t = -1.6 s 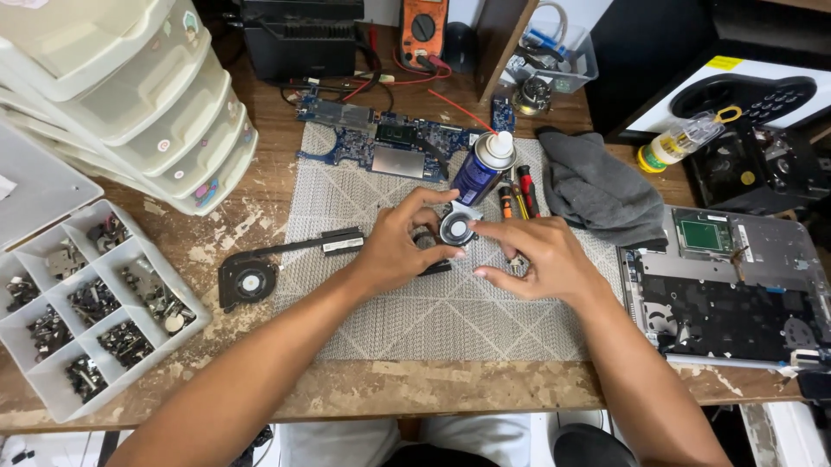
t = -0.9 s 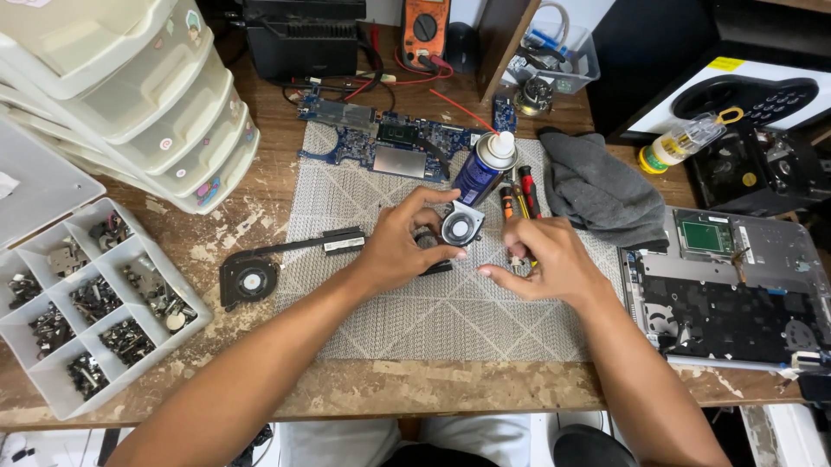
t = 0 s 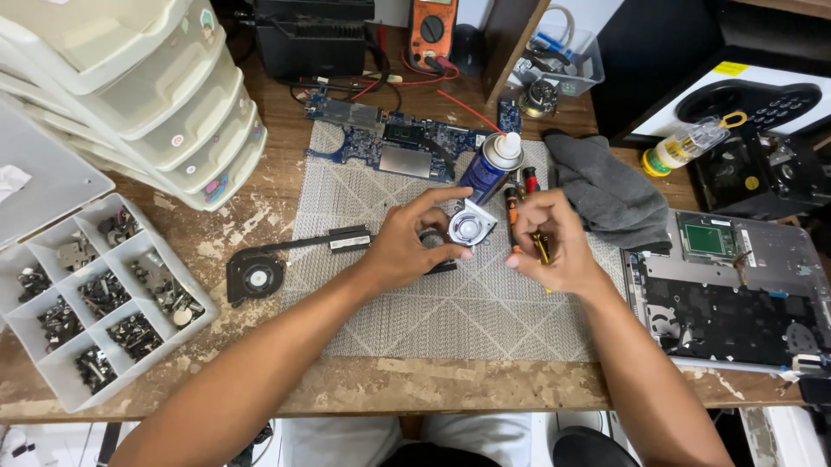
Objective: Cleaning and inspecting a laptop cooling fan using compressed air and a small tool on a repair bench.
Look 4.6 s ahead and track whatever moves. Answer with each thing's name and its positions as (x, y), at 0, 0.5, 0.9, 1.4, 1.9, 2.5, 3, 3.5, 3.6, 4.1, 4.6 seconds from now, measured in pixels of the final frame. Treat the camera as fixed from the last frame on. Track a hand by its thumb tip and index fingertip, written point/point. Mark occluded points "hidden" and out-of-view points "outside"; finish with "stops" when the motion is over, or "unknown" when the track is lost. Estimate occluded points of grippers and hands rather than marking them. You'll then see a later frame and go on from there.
left hand: (470, 258)/(470, 191) (469, 260)/(469, 192) (470, 260)/(470, 192) (470, 260)/(469, 191) (463, 258)/(461, 192) (469, 255)/(464, 186) (469, 254)/(464, 186) (463, 255)/(460, 190) stops
right hand: (507, 256)/(521, 206) (484, 279)/(475, 207) (496, 263)/(515, 211) (482, 281)/(479, 197) (479, 280)/(466, 215) (475, 277)/(457, 227) (480, 271)/(476, 200) (475, 281)/(458, 239) (476, 280)/(458, 238) (476, 273)/(458, 229) (478, 266)/(465, 219)

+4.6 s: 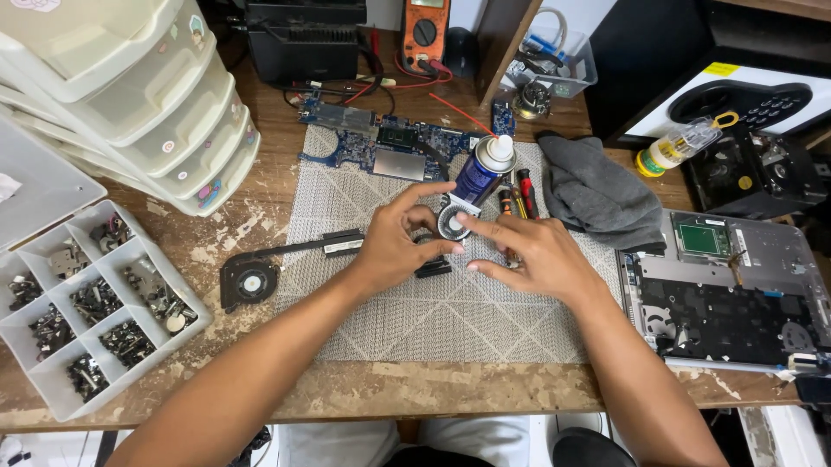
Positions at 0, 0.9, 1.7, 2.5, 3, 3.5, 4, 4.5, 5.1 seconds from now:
right hand: (473, 267)/(459, 220) (485, 236)/(486, 232) (460, 276)/(448, 240) (472, 281)/(460, 249) (479, 278)/(469, 246) (471, 274)/(456, 229) (481, 270)/(482, 250) (480, 273)/(471, 210) (480, 274)/(481, 228)

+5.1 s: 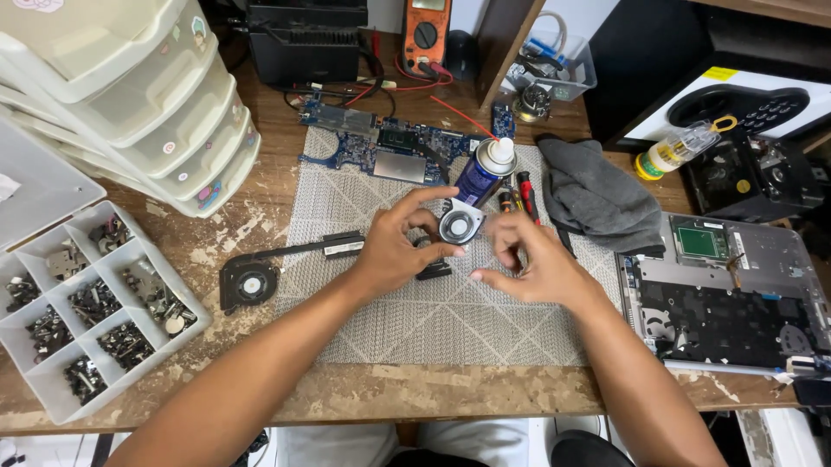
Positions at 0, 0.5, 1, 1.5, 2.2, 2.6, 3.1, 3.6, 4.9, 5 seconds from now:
small laptop cooling fan on silver plate: (460, 224) (459, 223) (453, 215) (442, 198) (447, 215) (444, 220) (448, 228) (444, 227) (446, 216) (443, 217)
blue spray can with red straw: (484, 173) (484, 173) (484, 173) (484, 173) (484, 173) (487, 175) (602, 113) (594, 97) stops
yellow-handled small brush: (519, 205) (519, 205) (519, 205) (519, 205) (519, 205) (519, 205) (519, 205) (519, 205) (557, 227) (556, 214)
left hand: (462, 254)/(456, 190) (461, 253)/(456, 188) (459, 245)/(449, 182) (456, 230)/(430, 166) (448, 225)/(441, 182) (453, 229)/(444, 185) (457, 229)/(454, 197) (450, 227)/(454, 196) (445, 228)/(449, 181) (446, 232)/(449, 186)
right hand: (480, 277)/(482, 230) (483, 271)/(482, 207) (493, 226)/(520, 161) (499, 219)/(509, 177) (514, 192)/(543, 169) (477, 184)/(517, 133) (602, 127)/(636, 86) (589, 98)/(624, 72) (528, 215)/(536, 213) (530, 210)/(536, 203)

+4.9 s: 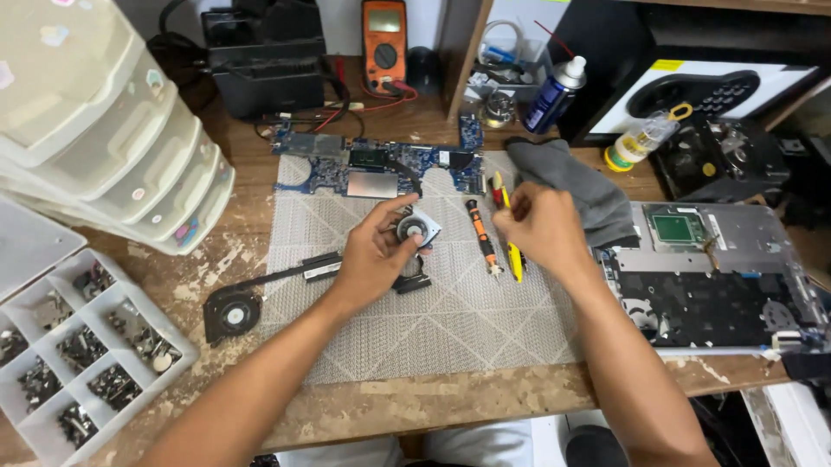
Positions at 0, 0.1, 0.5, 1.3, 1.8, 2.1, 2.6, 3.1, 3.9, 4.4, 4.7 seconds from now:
small laptop cooling fan on silver plate: (417, 230) (414, 231) (416, 231) (429, 253) (421, 245) (419, 245) (418, 242) (418, 244) (412, 235) (418, 237) (420, 241)
yellow-handled small brush: (510, 233) (503, 222) (457, 232) (452, 239) (463, 227) (452, 232) (458, 247) (454, 251) (464, 239) (540, 196) (526, 233)
left hand: (417, 241)/(415, 195) (419, 245)/(417, 201) (417, 245)/(416, 196) (425, 265)/(442, 224) (426, 262)/(430, 210) (431, 267)/(432, 212) (428, 264)/(427, 208) (417, 234)/(427, 212) (417, 241)/(421, 202) (424, 244)/(424, 206) (426, 249)/(423, 217)
right hand: (501, 219)/(509, 217) (500, 214)/(505, 208) (463, 232)/(463, 232) (455, 244)/(463, 246) (469, 226)/(475, 229) (460, 234)/(473, 237) (466, 248)/(477, 252) (461, 256)/(468, 256) (462, 244)/(476, 242) (529, 185)/(525, 171) (511, 215)/(516, 196)

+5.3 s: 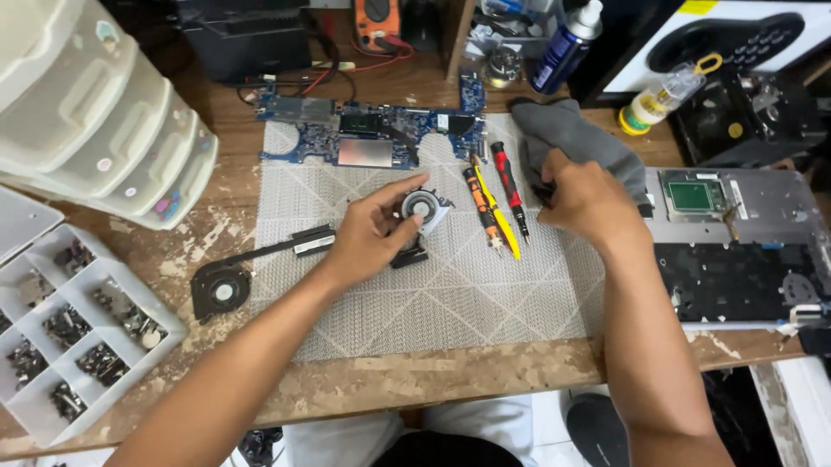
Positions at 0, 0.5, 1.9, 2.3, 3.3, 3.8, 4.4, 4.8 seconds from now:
small laptop cooling fan on silver plate: (422, 209) (423, 207) (418, 210) (417, 208) (428, 223) (433, 225) (430, 211) (440, 238)
thin black cleaning tool: (543, 198) (538, 170) (452, 207) (451, 212) (458, 217) (459, 217) (460, 203) (457, 227)
left hand: (419, 223)/(426, 175) (427, 234)/(422, 175) (427, 239)/(421, 185) (429, 235)/(418, 182) (431, 249)/(438, 209) (434, 250)/(437, 205) (434, 239)/(436, 197) (434, 249)/(460, 230)
right hand: (543, 220)/(548, 187) (544, 178)/(531, 164) (451, 214)/(447, 206) (449, 217)/(444, 211) (446, 210)/(436, 209) (450, 213)/(441, 210) (453, 202)/(443, 197) (450, 214)/(437, 220)

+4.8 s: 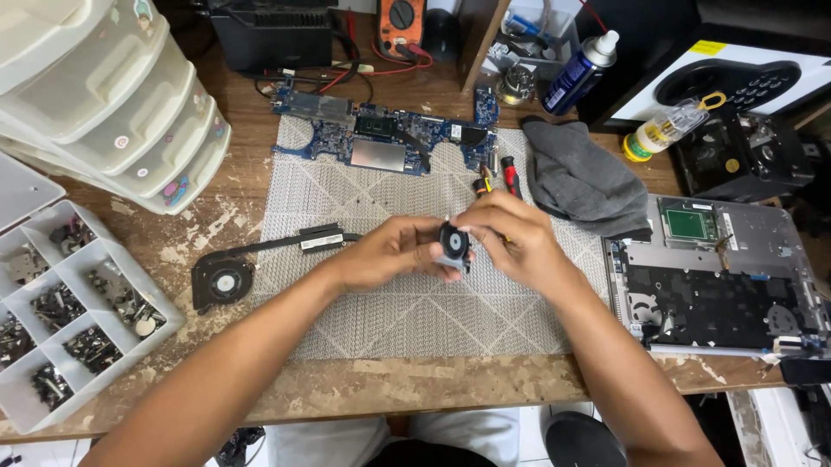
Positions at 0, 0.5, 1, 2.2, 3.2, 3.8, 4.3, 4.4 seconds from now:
small laptop cooling fan on silver plate: (453, 244) (447, 252) (452, 242) (439, 223) (443, 233) (443, 223) (446, 235) (447, 234)
thin black cleaning tool: (478, 233) (457, 241) (481, 233) (478, 235) (479, 218) (478, 222) (476, 232) (474, 235)
left hand: (448, 254)/(473, 238) (435, 235)/(466, 254) (449, 251)/(474, 234) (448, 256)/(442, 200) (450, 268)/(448, 217) (447, 253)/(451, 200) (452, 247)/(469, 219) (448, 244)/(467, 222)
right hand: (465, 221)/(453, 226) (469, 243)/(446, 261) (472, 228)/(458, 232) (448, 232)/(449, 243) (460, 210)/(463, 221) (456, 215)/(460, 227) (450, 225)/(446, 227) (457, 235)/(449, 236)

